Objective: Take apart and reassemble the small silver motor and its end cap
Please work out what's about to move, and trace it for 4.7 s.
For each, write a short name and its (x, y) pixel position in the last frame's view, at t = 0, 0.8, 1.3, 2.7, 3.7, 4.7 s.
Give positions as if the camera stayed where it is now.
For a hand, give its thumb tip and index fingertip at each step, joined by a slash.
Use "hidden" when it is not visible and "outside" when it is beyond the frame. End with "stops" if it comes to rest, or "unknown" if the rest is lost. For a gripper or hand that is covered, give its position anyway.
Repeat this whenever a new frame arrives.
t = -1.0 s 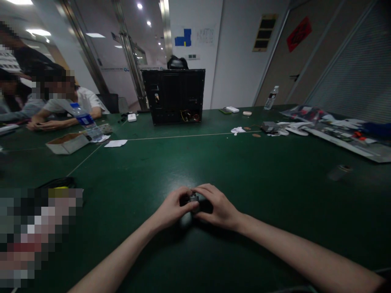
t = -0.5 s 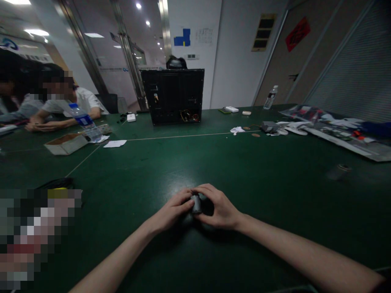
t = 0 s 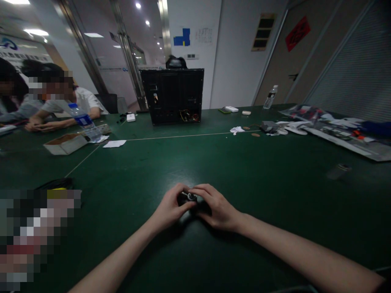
small dark grey motor with white end cap: (191, 198) (192, 199) (193, 200) hidden (310, 160) (310, 160)
tiny metal gear: hidden hidden hidden (205, 198) (198, 197) (199, 192)
left hand: (194, 202)/(194, 196) (194, 206)/(193, 198) (196, 214)/(191, 191) (201, 219)/(195, 187) (200, 217)/(196, 196) (200, 217)/(197, 196)
right hand: (199, 213)/(189, 193) (203, 196)/(201, 195) (200, 206)/(194, 193) unknown

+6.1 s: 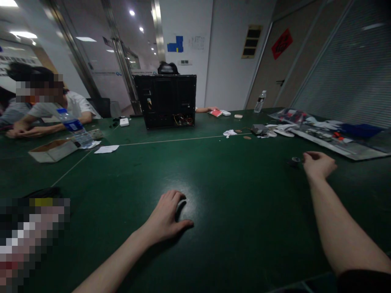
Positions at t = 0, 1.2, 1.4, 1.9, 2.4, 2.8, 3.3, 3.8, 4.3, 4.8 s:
silver cylindrical motor: hidden hidden hidden hidden hidden (237, 151) (193, 202) (192, 202) (190, 204) (189, 204)
left hand: (192, 223)/(188, 200) (193, 223)/(189, 200) (192, 223)/(188, 201) (192, 223)/(188, 200) (192, 224)/(188, 201) (192, 223)/(188, 200) (191, 223)/(188, 198) (189, 212)/(188, 197) (186, 206)/(189, 195) (189, 223)/(187, 192)
right hand: (306, 156)/(306, 154) (297, 158)/(298, 157) (296, 159)/(298, 158) (307, 158)/(323, 154) (307, 165)/(328, 154) (243, 150)/(247, 133) (195, 212)/(184, 193) (193, 213)/(188, 200) (194, 218)/(185, 191) (192, 212)/(187, 190)

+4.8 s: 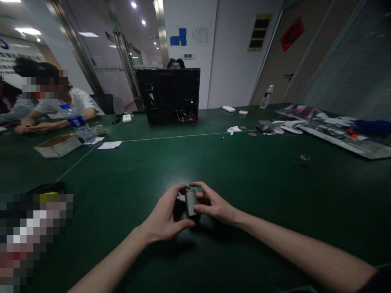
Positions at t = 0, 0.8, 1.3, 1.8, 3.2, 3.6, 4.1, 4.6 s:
right hand: (195, 211)/(190, 187) (191, 221)/(184, 196) (189, 220)/(184, 196) (190, 216)/(186, 195) (193, 216)/(184, 193) (191, 214)/(184, 195) (191, 215)/(186, 196) (192, 216)/(190, 193)

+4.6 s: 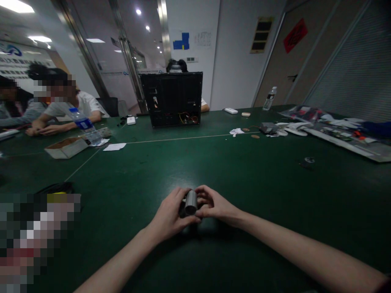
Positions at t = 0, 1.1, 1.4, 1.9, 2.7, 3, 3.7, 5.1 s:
tiny metal gear: hidden hidden hidden hidden (198, 187) (200, 196) hidden (203, 199)
left hand: (199, 219)/(194, 194) (198, 219)/(191, 193) (196, 222)/(194, 195) (192, 211)/(195, 197) (193, 211)/(196, 199) (191, 207)/(191, 196) (194, 214)/(191, 194) (197, 217)/(192, 192)
right hand: (197, 216)/(195, 194) (194, 224)/(191, 194) (195, 214)/(191, 194) (198, 211)/(192, 194) (200, 191)/(198, 189) (202, 200)/(201, 199) (192, 212)/(188, 198) (309, 152)/(342, 142)

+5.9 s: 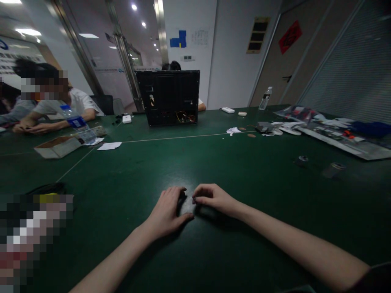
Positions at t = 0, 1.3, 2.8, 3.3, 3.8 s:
right hand: (196, 202)/(194, 199) (199, 198)/(198, 193) unknown

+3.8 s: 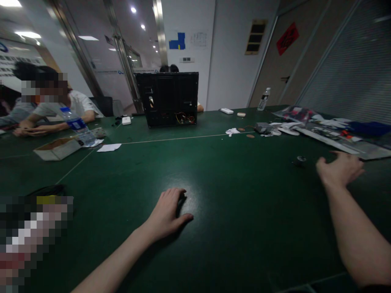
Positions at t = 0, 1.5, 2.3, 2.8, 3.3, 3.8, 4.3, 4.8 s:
small dark grey motor with white end cap: (301, 160) (189, 208) (191, 206) (190, 207) (190, 204) (190, 202) stops
left hand: (192, 216)/(188, 194) (189, 214)/(188, 198) (191, 215)/(188, 198) (191, 216)/(188, 198) (189, 213)/(189, 202) (188, 209)/(190, 203) (186, 206)/(189, 198) (187, 204)/(190, 200)

